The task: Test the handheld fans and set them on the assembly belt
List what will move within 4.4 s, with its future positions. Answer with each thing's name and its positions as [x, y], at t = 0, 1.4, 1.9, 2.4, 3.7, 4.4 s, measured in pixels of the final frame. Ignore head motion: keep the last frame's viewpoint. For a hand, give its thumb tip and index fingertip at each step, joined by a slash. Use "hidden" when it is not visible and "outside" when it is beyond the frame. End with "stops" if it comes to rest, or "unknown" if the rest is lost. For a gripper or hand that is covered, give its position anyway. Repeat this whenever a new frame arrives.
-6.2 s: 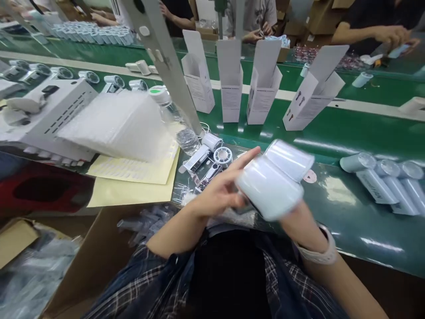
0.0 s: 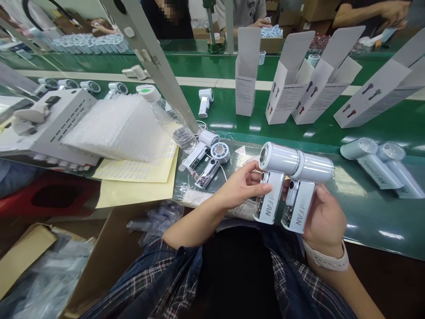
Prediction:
light blue handheld fan: [274, 179] hidden [178, 155] [275, 159] hidden hidden
light blue handheld fan: [214, 162] [214, 162] [214, 162] [214, 162] [202, 158] [206, 174]
light blue handheld fan: [205, 101] [205, 101] [205, 101] [205, 101] [213, 99] [227, 170]
pale wiping cloth: hidden [255, 176] [255, 176] [255, 176] [255, 176] [262, 164]

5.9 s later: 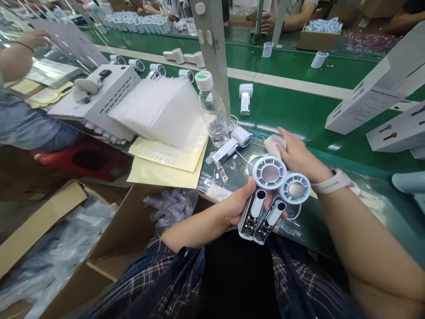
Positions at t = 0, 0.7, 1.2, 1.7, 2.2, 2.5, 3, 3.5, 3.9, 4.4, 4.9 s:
light blue handheld fan: [261, 193] [332, 191] [310, 189] [281, 177] [265, 170] [281, 187] [313, 190] [353, 196] [356, 198] [328, 192] [330, 193]
light blue handheld fan: [285, 202] hidden hidden hidden hidden hidden [342, 161] outside outside [399, 213] [388, 214]
pale wiping cloth: [274, 144] hidden hidden hidden hidden hidden hidden hidden [283, 166] stops
white charging cable: [295, 215] [292, 230] [290, 223] [283, 215] [278, 227] [282, 224] [255, 161] stops
left hand: [248, 177]/[264, 209] [267, 149]/[299, 175] [260, 167]/[289, 181] [252, 171]/[281, 181] [235, 150]/[266, 173] [236, 174]/[271, 186] [300, 207]/[304, 185] [327, 221]/[318, 196] [327, 226]/[315, 193] [317, 209]/[304, 191] [321, 212]/[306, 188]
right hand: [276, 144]/[273, 138] [291, 222]/[286, 226] [292, 214]/[288, 229] [285, 207]/[284, 225] [283, 211]/[279, 224] [293, 206]/[288, 225] [314, 206]/[314, 188] [361, 224]/[348, 207] [354, 222]/[343, 203] [344, 218]/[337, 204] [349, 215]/[331, 206]

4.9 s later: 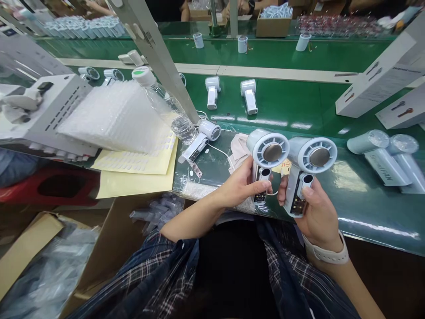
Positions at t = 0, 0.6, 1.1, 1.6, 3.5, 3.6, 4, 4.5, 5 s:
light blue handheld fan: [265, 163] [263, 159] [271, 168] [267, 170] [234, 161] [257, 168] [266, 179] stops
light blue handheld fan: [307, 170] [305, 170] [305, 177] [310, 180] [307, 184] [306, 186] [319, 195] [319, 197] [310, 195]
left hand: [275, 184]/[268, 166] [275, 179]/[263, 162] [261, 171]/[258, 165] [278, 186]/[277, 174] [248, 177]/[238, 167] [256, 183]/[253, 171] [271, 189]/[268, 173] [273, 188]/[267, 173] [269, 188]/[263, 169]
right hand: [302, 182]/[291, 179] [307, 181]/[292, 180] [313, 179]/[289, 174] [316, 179]/[292, 173] [309, 188]/[296, 183] [314, 189]/[296, 192] [327, 197]/[304, 192] [315, 201]/[299, 201] [313, 201]/[289, 205]

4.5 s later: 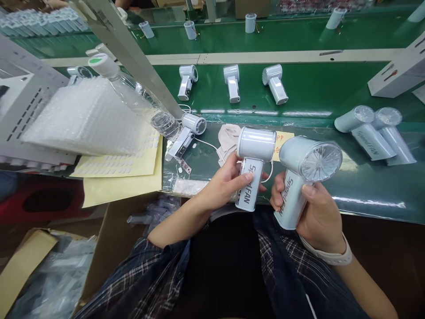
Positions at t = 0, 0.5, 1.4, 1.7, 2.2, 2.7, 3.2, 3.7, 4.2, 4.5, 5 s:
light blue handheld fan: [253, 165] [252, 165] [252, 170] [260, 171] [258, 193] [255, 191] [258, 175] [102, 105] [218, 133] [306, 144] hidden
light blue handheld fan: [302, 177] [294, 177] [301, 179] [299, 176] [305, 202] [303, 194] [291, 186] [324, 162] [362, 133] [308, 168] outside
left hand: [257, 174]/[253, 161] [255, 175]/[250, 158] [250, 177]/[250, 164] [254, 179]/[253, 168] [264, 199]/[272, 181] [258, 204]/[267, 182] [272, 193]/[265, 181] [173, 149]/[190, 132] [220, 153]/[243, 112] [304, 174]/[295, 117] [257, 146]/[255, 126]
right hand: [299, 181]/[284, 185] [297, 182]/[276, 189] [316, 174]/[277, 186] [323, 172]/[283, 170] [279, 212]/[276, 180] [271, 203]/[274, 178] [277, 188]/[273, 184] unknown

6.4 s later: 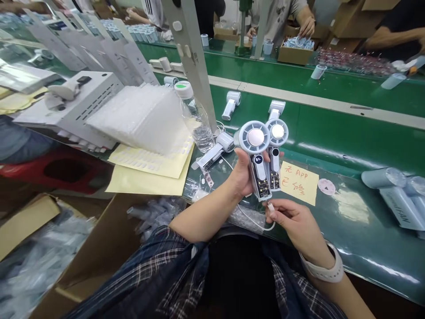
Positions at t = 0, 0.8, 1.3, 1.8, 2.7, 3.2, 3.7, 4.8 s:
light blue handheld fan: [276, 151] [275, 153] [274, 151] [340, 187] [325, 183] [320, 188] [317, 185] [324, 190]
light blue handheld fan: [257, 157] [250, 161] [253, 163] [272, 163] [283, 171] [277, 167] [280, 168] [290, 173]
white charging cable: [264, 227] [266, 213] [277, 224] [238, 160] stops
left hand: [240, 146]/[266, 162] [226, 144]/[258, 165] [232, 151]/[264, 162] [289, 182]/[289, 171] [297, 195]/[291, 176] [291, 180]/[284, 170] [296, 183]/[286, 170] [283, 176]/[275, 167]
right hand: [265, 209]/[263, 210] [272, 195]/[268, 206] [287, 197]/[284, 211] [329, 196]/[322, 183] [316, 195]/[309, 185] [316, 194]/[308, 186] [314, 194]/[304, 186] [332, 193]/[310, 189]

